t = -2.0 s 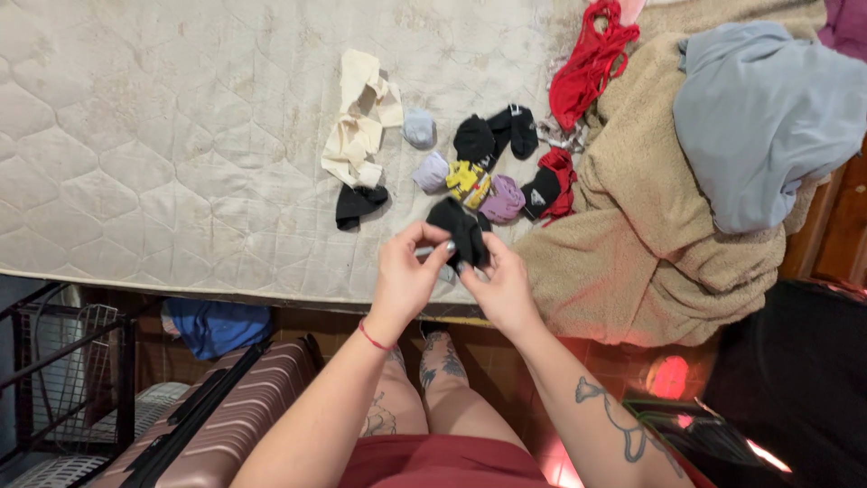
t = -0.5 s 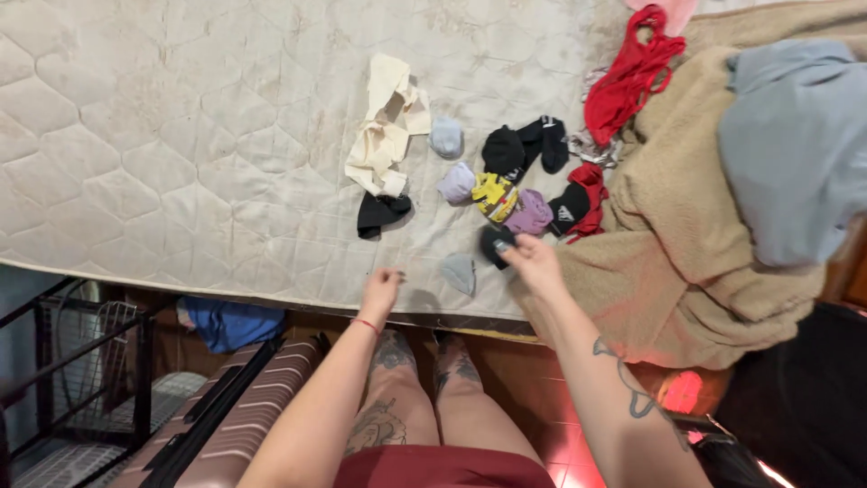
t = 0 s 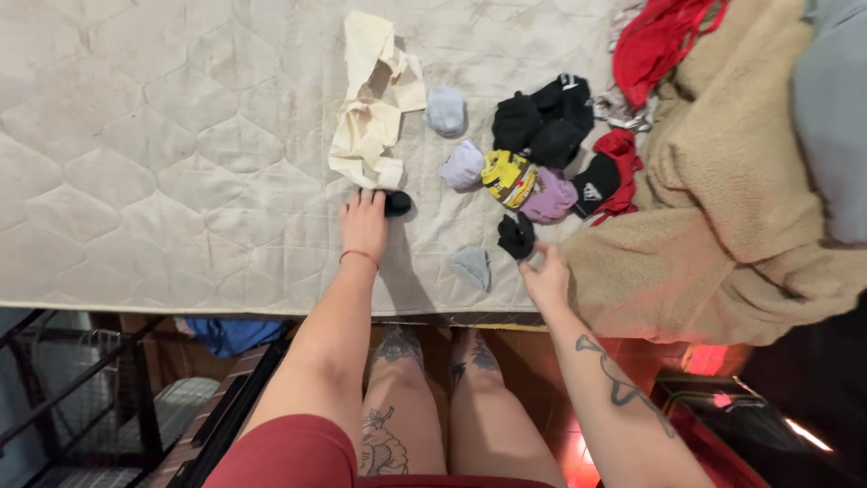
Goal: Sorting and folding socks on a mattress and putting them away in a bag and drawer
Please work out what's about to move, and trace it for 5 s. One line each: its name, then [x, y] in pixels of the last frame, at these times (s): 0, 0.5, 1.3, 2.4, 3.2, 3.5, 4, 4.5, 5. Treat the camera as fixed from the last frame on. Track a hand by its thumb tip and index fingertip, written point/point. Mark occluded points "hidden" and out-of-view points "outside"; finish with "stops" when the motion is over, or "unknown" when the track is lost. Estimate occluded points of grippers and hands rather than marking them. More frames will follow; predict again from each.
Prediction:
black ankle sock: [516, 236] [502, 256] [680, 377] [520, 297] [512, 293] [515, 269] [492, 279] [466, 350] [449, 283]
black ankle sock: [392, 203] [437, 237] [471, 257] [516, 293] [501, 311] [511, 279] [497, 291] [473, 364] [460, 285]
left hand: [382, 216]/[380, 197] [409, 219]/[438, 206] [438, 247]/[457, 242] [482, 275]/[508, 275] [493, 281]/[503, 283] [500, 292]/[492, 274] [465, 282]/[472, 288] [447, 277]/[459, 282] [452, 270]/[463, 247]
right hand: [522, 267]/[534, 248] [512, 253]/[508, 240] [713, 309]/[698, 352] [519, 240]/[533, 238] [506, 316]/[514, 296] [531, 280]/[524, 255] [504, 279]/[502, 257] [496, 326]/[480, 313] [533, 250]/[543, 223]

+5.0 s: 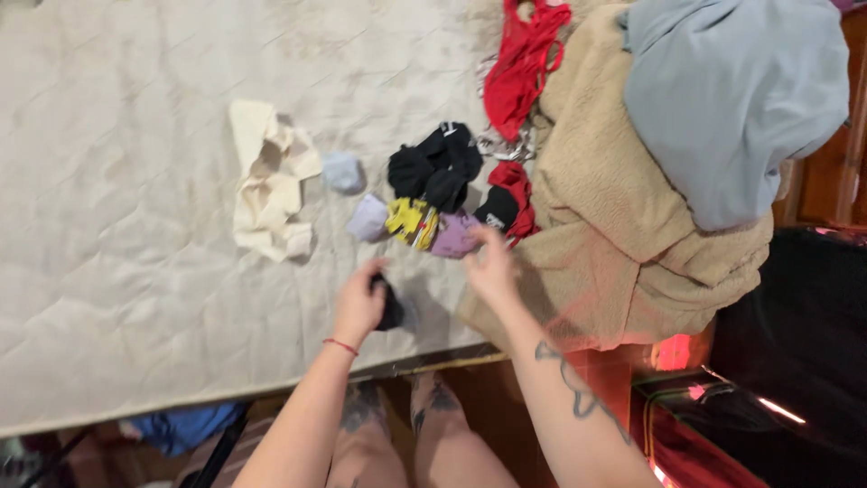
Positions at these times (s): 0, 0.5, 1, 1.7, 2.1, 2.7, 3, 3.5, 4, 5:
bunch of black and yellow rolled socks: [420, 194] [429, 159] [427, 154] [392, 210] [350, 243] hidden hidden hidden hidden outside
purple folded socks: [455, 235] [455, 235] [439, 193] [454, 247] [556, 350] hidden hidden hidden hidden outside
long black sock with white print: [450, 142] [450, 142] [450, 142] [419, 178] [385, 220] [391, 213] [391, 213] hidden hidden hidden
left hand: [389, 291]/[397, 267] [434, 208]/[390, 175] [422, 221]/[424, 158] [375, 274]/[368, 237] [371, 310]/[364, 266] [424, 432]/[432, 365] outside outside outside outside
right hand: [464, 260]/[469, 232] [445, 179]/[462, 165] [439, 259]/[438, 202] [456, 288]/[463, 223] [418, 245]/[386, 211] [639, 428]/[663, 339] outside outside outside outside

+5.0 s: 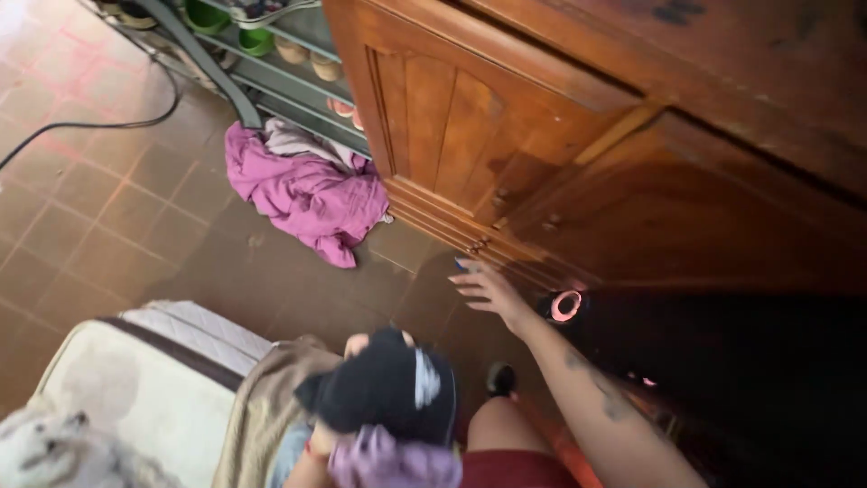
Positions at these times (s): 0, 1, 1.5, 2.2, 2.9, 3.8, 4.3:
bunch of black and yellow rolled socks: [383, 397] [408, 303] [481, 299] [524, 324] [488, 310] stops
purple folded socks: [393, 461] [415, 344] [485, 312] [487, 323] [488, 335] stops
cream tote bag with UFO drawing: hidden [348, 266] [348, 266] [348, 266] [365, 279] [278, 312] [337, 425]
black garment with lettered band: hidden [414, 285] [414, 285] [414, 285] [414, 285] [433, 261] [434, 290]
left hand: [367, 402]/[373, 368] [385, 356]/[394, 351] [468, 318]/[462, 283] [456, 350]/[470, 326] [375, 311]/[338, 281] [260, 398]/[256, 377] outside
right hand: [478, 269]/[462, 263] [430, 348]/[431, 337] [483, 333]/[496, 318] [506, 348]/[504, 344] [427, 349]/[425, 324] [425, 286]/[435, 253] [386, 324]/[406, 307]

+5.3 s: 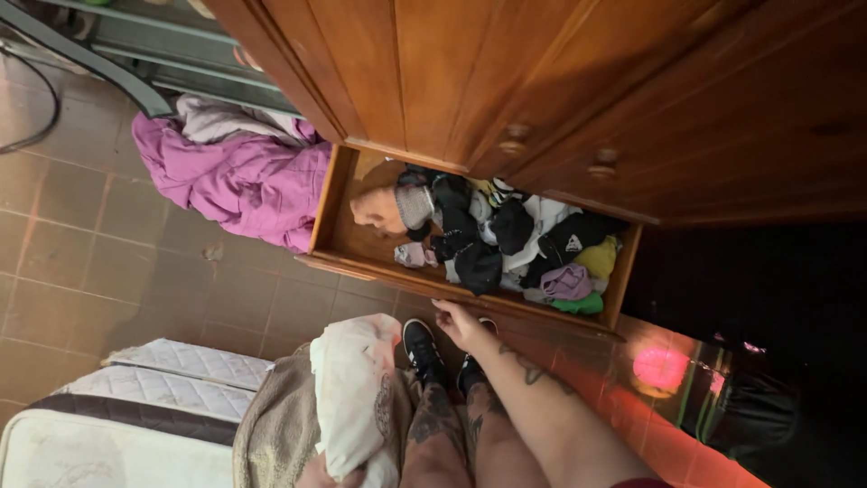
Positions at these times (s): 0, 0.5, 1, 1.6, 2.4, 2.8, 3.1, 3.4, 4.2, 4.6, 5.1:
wooden drawer: [467, 244] [516, 210] hidden hidden hidden hidden hidden hidden hidden hidden hidden
cream tote bag with UFO drawing: [358, 393] hidden hidden [632, 343] outside outside outside outside outside hidden outside
right hand: [437, 303]/[439, 304] [478, 211]/[477, 210] [480, 219]/[491, 185] [615, 266]/[594, 261] outside outside outside outside outside unknown

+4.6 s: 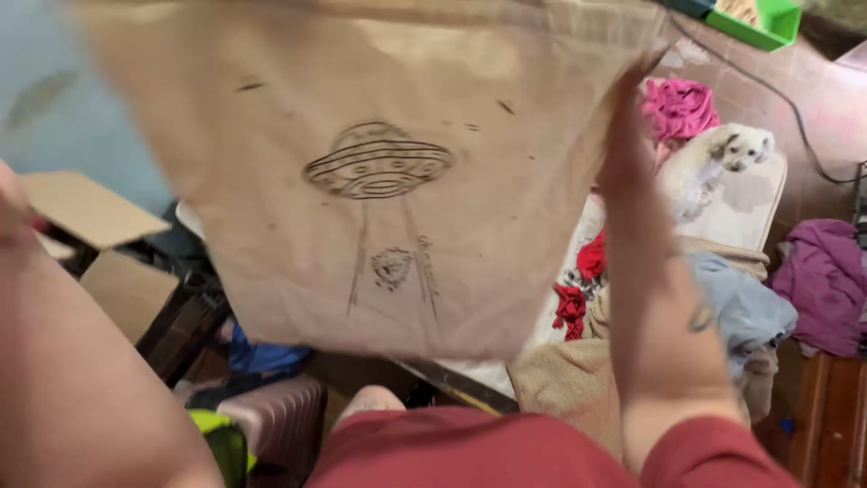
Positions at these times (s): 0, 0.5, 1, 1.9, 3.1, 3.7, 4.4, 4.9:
cream tote bag with UFO drawing: [386, 176] [432, 323] [415, 266] [406, 199] [478, 134] [500, 128] [519, 154] [505, 185]
left hand: [118, 189]/[138, 144] [374, 305]/[378, 304] [349, 227]/[349, 225] [336, 121]/[335, 131] [394, 40]/[400, 37] [503, 107]/[510, 79] [362, 245]/[356, 228] [354, 229]/[348, 227]
right hand: [526, 127]/[501, 134] [491, 291]/[469, 294] [500, 255]/[495, 257] [476, 193]/[485, 199] [605, 87]/[618, 84] [488, 144]/[499, 122] [480, 212]/[490, 181] [371, 227]/[378, 226]

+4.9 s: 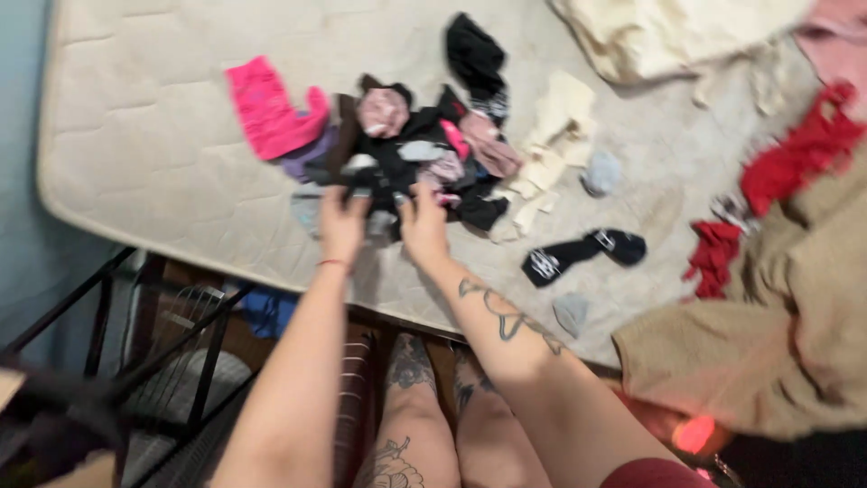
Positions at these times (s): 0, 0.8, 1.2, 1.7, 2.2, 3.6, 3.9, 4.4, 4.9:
short black sock: hidden [523, 318] [470, 293] [520, 280] [520, 280] [520, 280] [520, 280] [520, 280] hidden
plain black sock: hidden [361, 238] [355, 231] [333, 234] [395, 243] [637, 258] [598, 261] [609, 296] [659, 312]
small crumpled black sock: [481, 210] [481, 210] [481, 210] [481, 210] [481, 210] [506, 220] [487, 210] [524, 203] [623, 293]
left hand: [368, 198]/[356, 190] [387, 254]/[382, 250] [365, 251]/[338, 249] [315, 238]/[329, 221] [351, 251]/[327, 238] [493, 237]/[498, 214] [482, 237]/[481, 233] [518, 200]/[520, 193] [623, 296]/[610, 286]
right hand: [400, 206]/[411, 195] [529, 317]/[538, 308] [482, 309]/[482, 294] [473, 270]/[478, 237] [421, 266]/[426, 229] [627, 278]/[639, 276] [611, 272]/[624, 275] [613, 287]/[611, 290] [639, 303]/[654, 290]

